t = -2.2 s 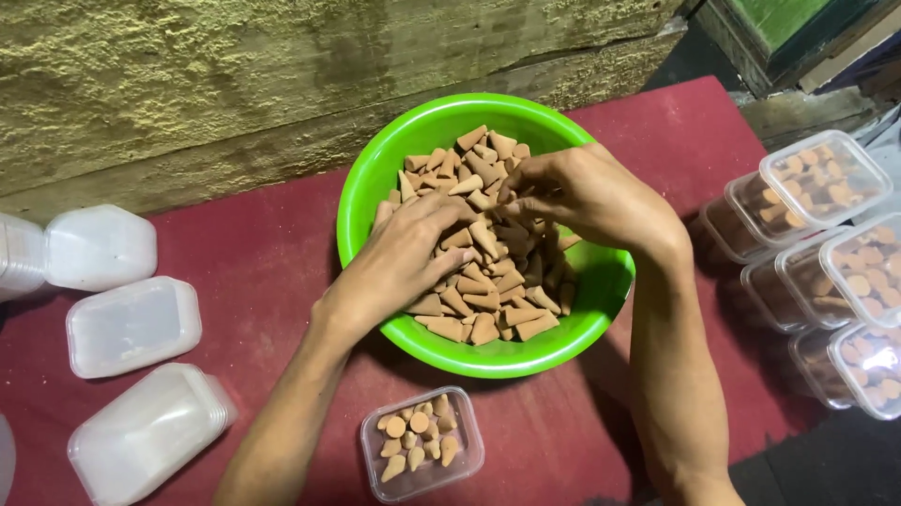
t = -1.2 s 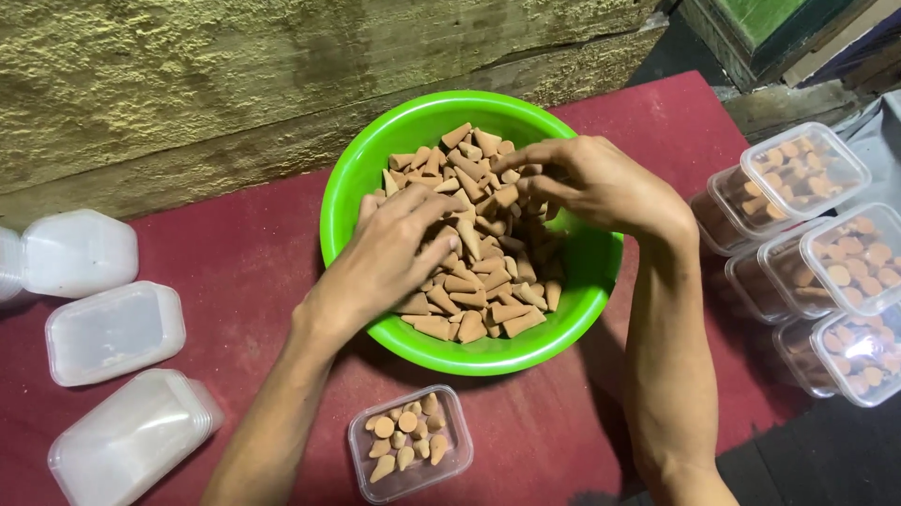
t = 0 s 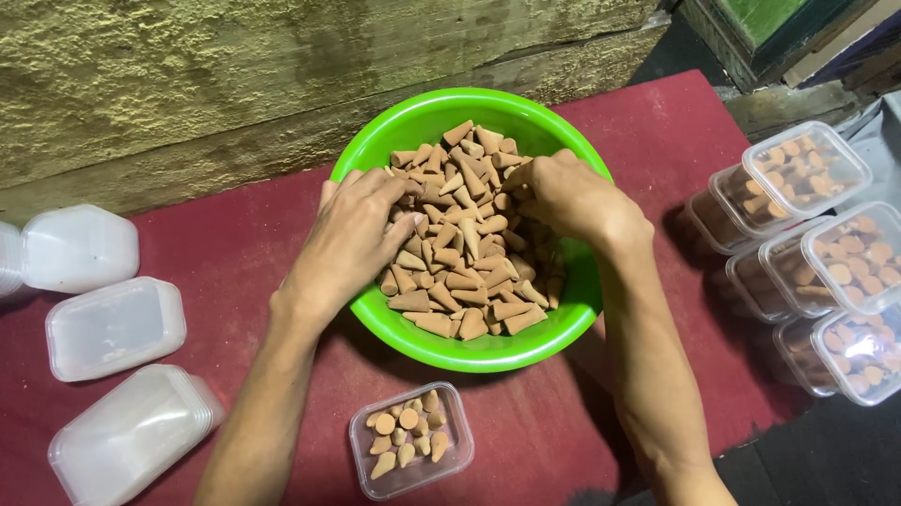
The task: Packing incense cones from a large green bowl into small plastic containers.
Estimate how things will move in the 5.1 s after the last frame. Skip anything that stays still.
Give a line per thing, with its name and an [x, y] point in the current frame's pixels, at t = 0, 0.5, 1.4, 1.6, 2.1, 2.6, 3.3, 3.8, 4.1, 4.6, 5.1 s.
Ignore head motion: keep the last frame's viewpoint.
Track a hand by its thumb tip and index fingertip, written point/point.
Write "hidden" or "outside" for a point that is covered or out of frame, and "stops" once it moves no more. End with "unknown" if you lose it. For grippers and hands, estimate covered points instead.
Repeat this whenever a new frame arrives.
tan incense cone: hidden hidden hidden hidden hidden [513, 191] [522, 203] [518, 224] [507, 243] [434, 455] hidden
tan incense cone: hidden hidden hidden hidden hidden hidden hidden [411, 224] [427, 236] [362, 458] [403, 456]
left hand: [409, 221]/[413, 199] [412, 227]/[409, 205] [373, 209]/[397, 178] [383, 231]/[413, 205] [415, 237]/[422, 208] [441, 267]/[463, 237] [452, 291]/[463, 259] [455, 243]/[442, 221] [441, 254]/[438, 229] [355, 464]/[378, 437] [411, 458]/[414, 438]
right hand: [527, 209]/[514, 202] [513, 198]/[508, 185] [457, 204]/[452, 194] [444, 203]/[438, 190] [423, 242]/[427, 230] [506, 215]/[499, 185] [533, 213]/[529, 192] [535, 231]/[512, 216] [530, 257]/[515, 230] [445, 471]/[421, 430] [444, 447]/[434, 427]

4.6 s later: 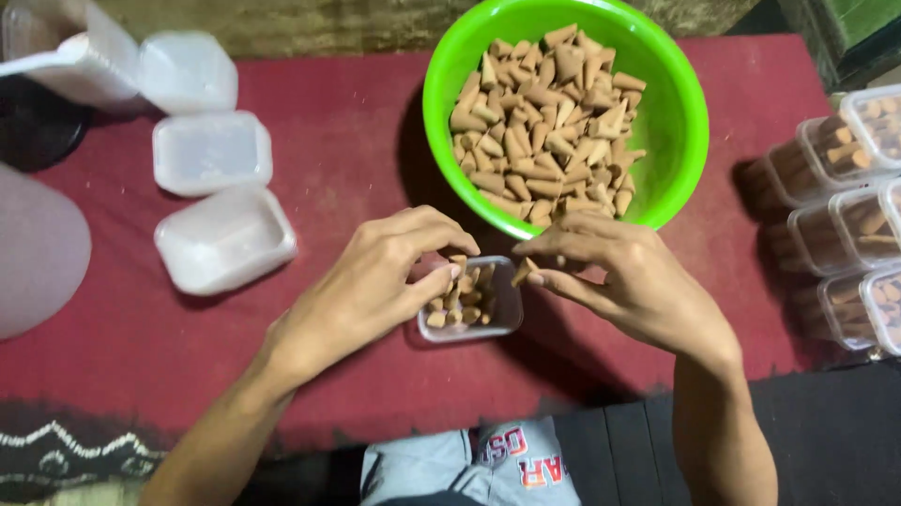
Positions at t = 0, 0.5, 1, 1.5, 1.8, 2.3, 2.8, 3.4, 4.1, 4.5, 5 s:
tan incense cone: [456, 266] [476, 291] [437, 313] hidden hidden hidden hidden hidden hidden hidden hidden
left hand: [450, 268]/[472, 252] [483, 294]/[489, 278] [437, 322]/[439, 310] [450, 319]/[444, 313] [452, 313]/[448, 310] [445, 308]/[437, 300] [445, 307]/[437, 298] [435, 303]/[429, 297] [486, 165]/[480, 154] [480, 132]/[483, 122] [484, 153]/[492, 100]
right hand: [533, 283]/[513, 251] [514, 291]/[510, 271] [480, 320]/[479, 303] [466, 320]/[477, 313] [469, 320]/[478, 313] [468, 317]/[465, 297] [466, 310]/[458, 271] [467, 309]/[466, 274] [606, 135]/[613, 112] [533, 171]/[528, 130] [518, 170]/[522, 120]

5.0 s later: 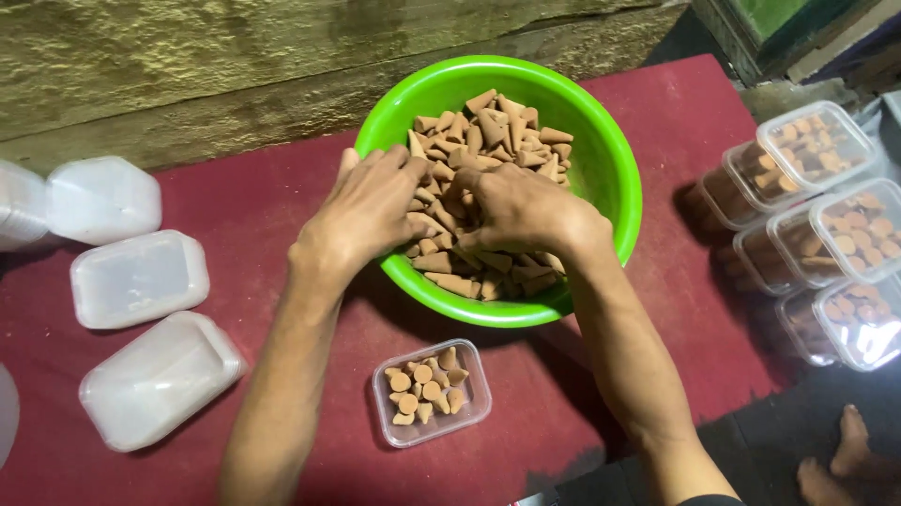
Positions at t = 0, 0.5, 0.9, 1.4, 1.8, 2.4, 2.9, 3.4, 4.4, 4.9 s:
tan incense cone: hidden hidden hidden hidden hidden hidden hidden hidden [508, 181] [487, 341]
tan incense cone: hidden hidden hidden hidden hidden hidden hidden hidden [442, 175] [425, 293]
left hand: [425, 236]/[424, 182] [422, 231]/[435, 187] [434, 214]/[442, 194] [426, 188]/[438, 150] [413, 233]/[400, 227] [417, 236]/[410, 226] [408, 240]/[410, 240] [402, 190]/[436, 160] [447, 188]/[461, 178] [423, 291]/[440, 258]
right hand: [461, 249]/[458, 196] [460, 265]/[465, 205] [511, 203]/[501, 181] [511, 190]/[523, 185] [490, 251]/[460, 169] [502, 209]/[483, 189] [500, 214]/[486, 204] [511, 185]/[499, 174] [516, 188]/[507, 179] [501, 359]/[479, 320]

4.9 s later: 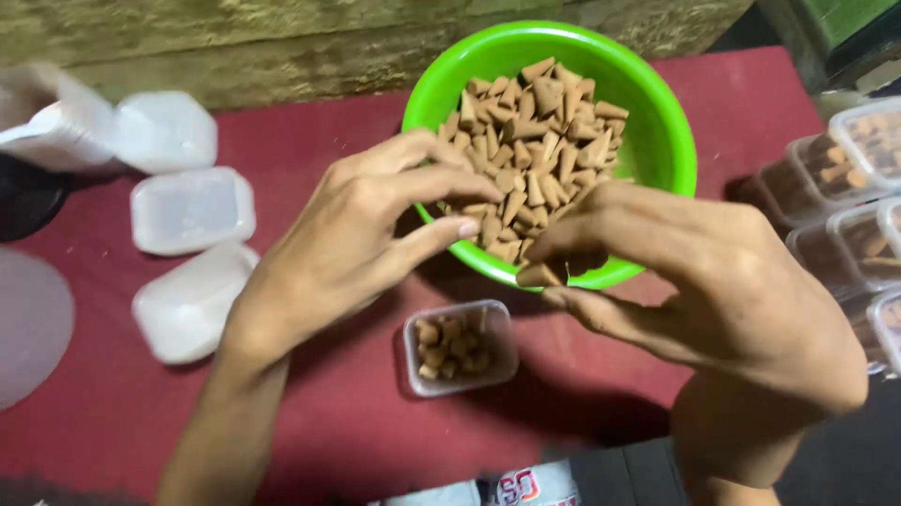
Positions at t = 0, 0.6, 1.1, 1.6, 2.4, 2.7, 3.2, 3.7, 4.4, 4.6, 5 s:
tan incense cone: [539, 275] [468, 356] hidden hidden hidden hidden hidden [462, 369] stops
tan incense cone: [465, 248] [429, 396] hidden hidden hidden hidden hidden hidden hidden hidden hidden
left hand: [475, 227]/[496, 196] [433, 405]/[441, 396] [428, 391]/[427, 400] [438, 379]/[428, 382] [427, 378]/[424, 365] [431, 374]/[429, 356] [431, 378]/[423, 362] [400, 345]/[399, 338] [534, 140]/[525, 113] [537, 103]/[532, 88] [443, 182]/[459, 158]
right hand: [550, 297]/[535, 252] [466, 398]/[457, 380] [452, 399]/[462, 392] [464, 387]/[480, 372] [470, 371]/[487, 356] [480, 360]/[481, 351] [450, 371]/[455, 360] [506, 348]/[500, 331] [690, 87]/[696, 69] [608, 110]/[610, 85] [515, 218]/[492, 170]

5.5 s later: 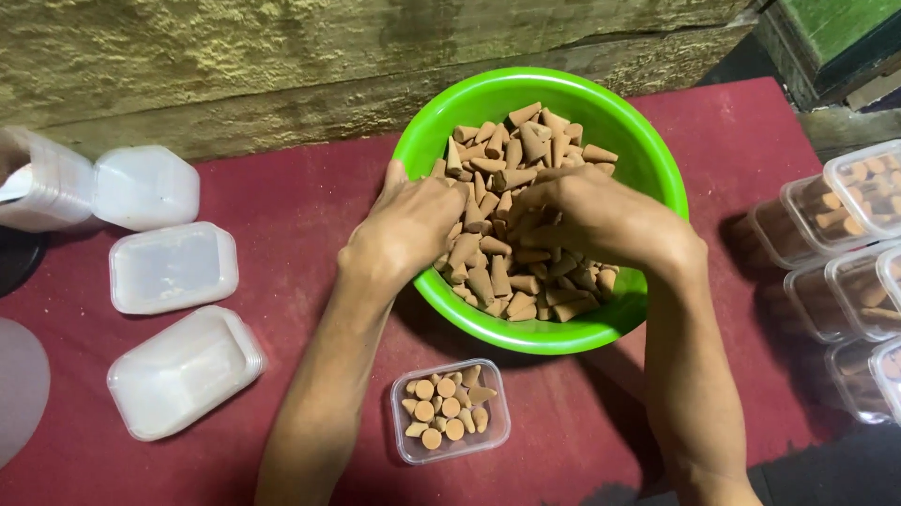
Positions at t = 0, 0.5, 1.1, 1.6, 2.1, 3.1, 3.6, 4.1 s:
tan incense cone: hidden hidden hidden hidden hidden [532, 223] [543, 184] [656, 178]
left hand: [441, 253]/[444, 233] [463, 246]/[477, 226] [466, 239]/[482, 216] [461, 231]/[474, 213] [464, 228]/[481, 202] [459, 223]/[472, 193] [508, 238]/[509, 194] [477, 214]/[472, 197]
right hand: [524, 249]/[511, 230] [547, 196]/[542, 193] [543, 208]/[541, 200] [555, 217]/[554, 204] [561, 212]/[548, 206] [544, 234]/[544, 205] [516, 206]/[514, 179] [647, 200]/[621, 151]

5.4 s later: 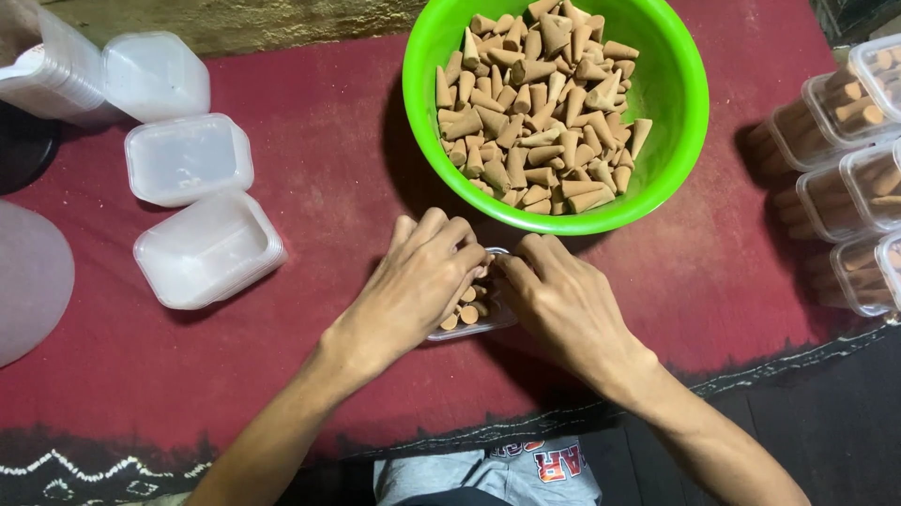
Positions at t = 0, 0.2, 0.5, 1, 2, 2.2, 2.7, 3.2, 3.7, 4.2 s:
left hand: [477, 272]/[471, 278] [473, 279]/[465, 287] [476, 285]/[464, 289] [480, 299]/[476, 287] [477, 295]/[472, 293] [469, 287]/[464, 283] [465, 287]/[465, 290] [453, 281]/[465, 284] [447, 276]/[458, 277] [442, 262]/[453, 261]
right hand: [508, 278]/[510, 267] [507, 277]/[509, 270] [520, 288]/[526, 279] [511, 281]/[517, 284] [490, 282]/[500, 285] [509, 280]/[504, 275] [507, 268]/[510, 278] [522, 270]/[518, 276] [508, 275]/[524, 291] [536, 269]/[535, 261]

